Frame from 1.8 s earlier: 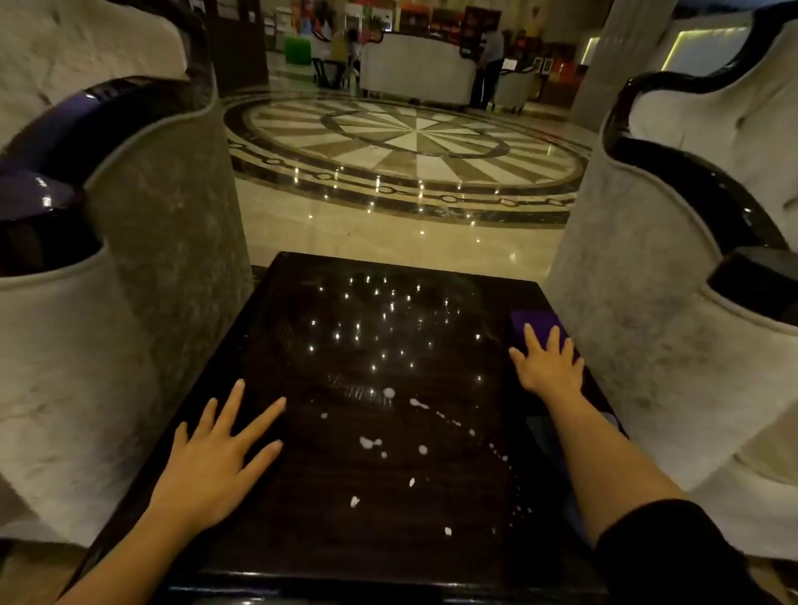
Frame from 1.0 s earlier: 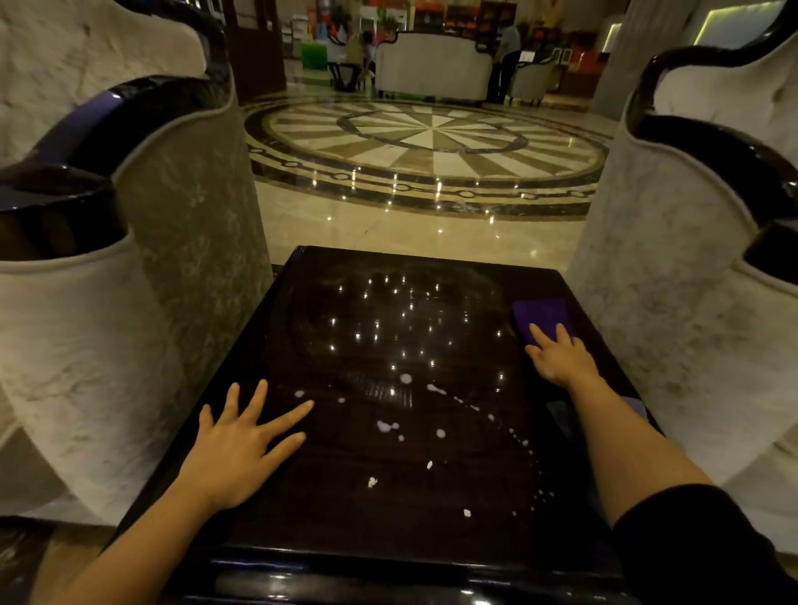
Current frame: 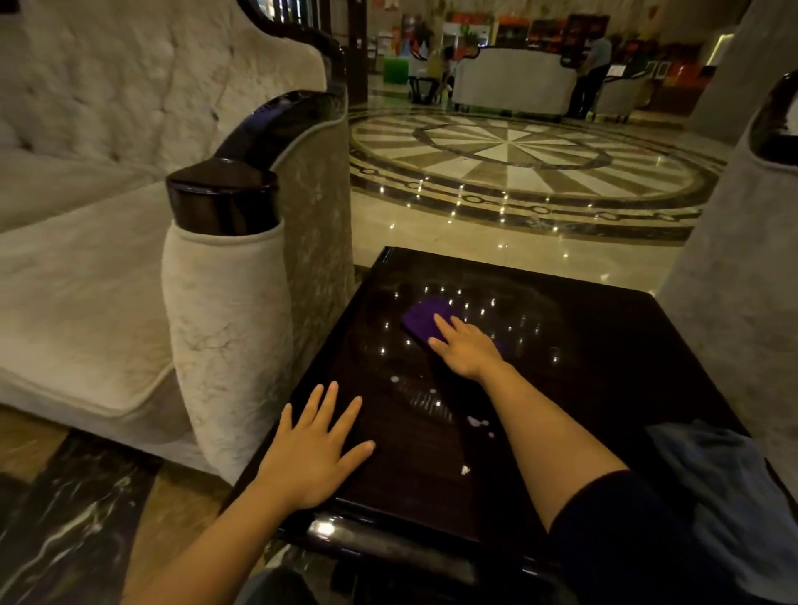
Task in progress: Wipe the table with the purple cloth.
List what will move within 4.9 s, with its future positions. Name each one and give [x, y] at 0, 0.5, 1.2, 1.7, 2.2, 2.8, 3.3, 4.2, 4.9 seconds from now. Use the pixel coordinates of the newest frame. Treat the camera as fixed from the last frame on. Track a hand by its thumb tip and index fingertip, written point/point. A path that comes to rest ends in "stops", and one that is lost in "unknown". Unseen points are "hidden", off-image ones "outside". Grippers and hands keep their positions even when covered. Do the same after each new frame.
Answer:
purple cloth: [429, 321] [390, 348] [444, 515] [499, 440] [491, 358] [511, 386] [508, 550] [600, 434] [509, 526]
left hand: [376, 444]/[356, 388] [382, 448]/[361, 390] [366, 443]/[355, 390] [366, 438]/[355, 386] [387, 416]/[373, 371] [387, 420]/[378, 374] [388, 419]/[379, 375] [379, 417]/[371, 375] [388, 418]/[378, 375]
right hand: [430, 337]/[436, 313] [409, 364]/[390, 349] [472, 550]/[442, 521] [546, 454]/[517, 437] [495, 363]/[482, 334] [510, 399]/[499, 365] [491, 603]/[476, 522] [580, 416]/[586, 384] [482, 524]/[490, 466]

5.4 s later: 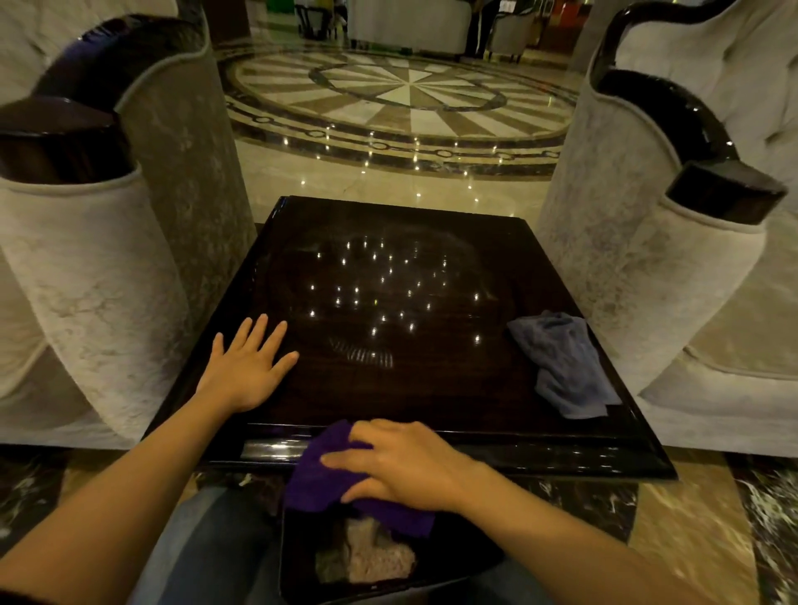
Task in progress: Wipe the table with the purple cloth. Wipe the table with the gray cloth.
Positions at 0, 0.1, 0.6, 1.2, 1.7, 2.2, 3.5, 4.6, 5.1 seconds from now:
purple cloth: [349, 478] [383, 449] [479, 324] [510, 254] [506, 263] stops
gray cloth: [564, 362] [564, 362] [564, 362] [564, 362] [564, 362] [568, 350] [382, 457] [391, 311] [337, 370]
right hand: [337, 488]/[315, 446] [369, 446]/[349, 402] [458, 297]/[447, 290] [507, 244]/[524, 231] [505, 271]/[515, 250] [526, 348]/[539, 316] [390, 476]/[356, 473] [370, 314]/[372, 286] [322, 384]/[300, 350]

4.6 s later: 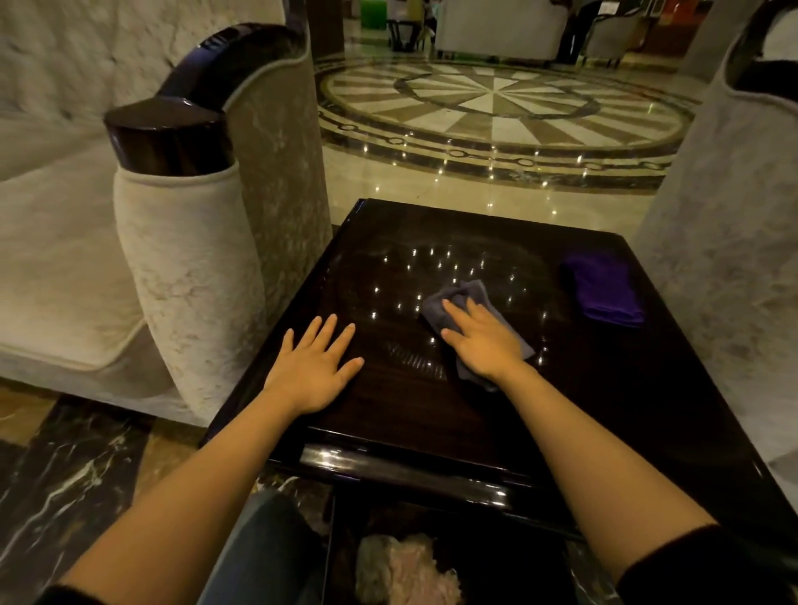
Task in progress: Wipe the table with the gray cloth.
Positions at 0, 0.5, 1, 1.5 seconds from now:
gray cloth: [474, 329] [407, 383] [419, 512] [620, 383]
right hand: [440, 326]/[444, 296] [385, 397]/[366, 358] [430, 519]/[393, 498] [629, 378]/[624, 339]

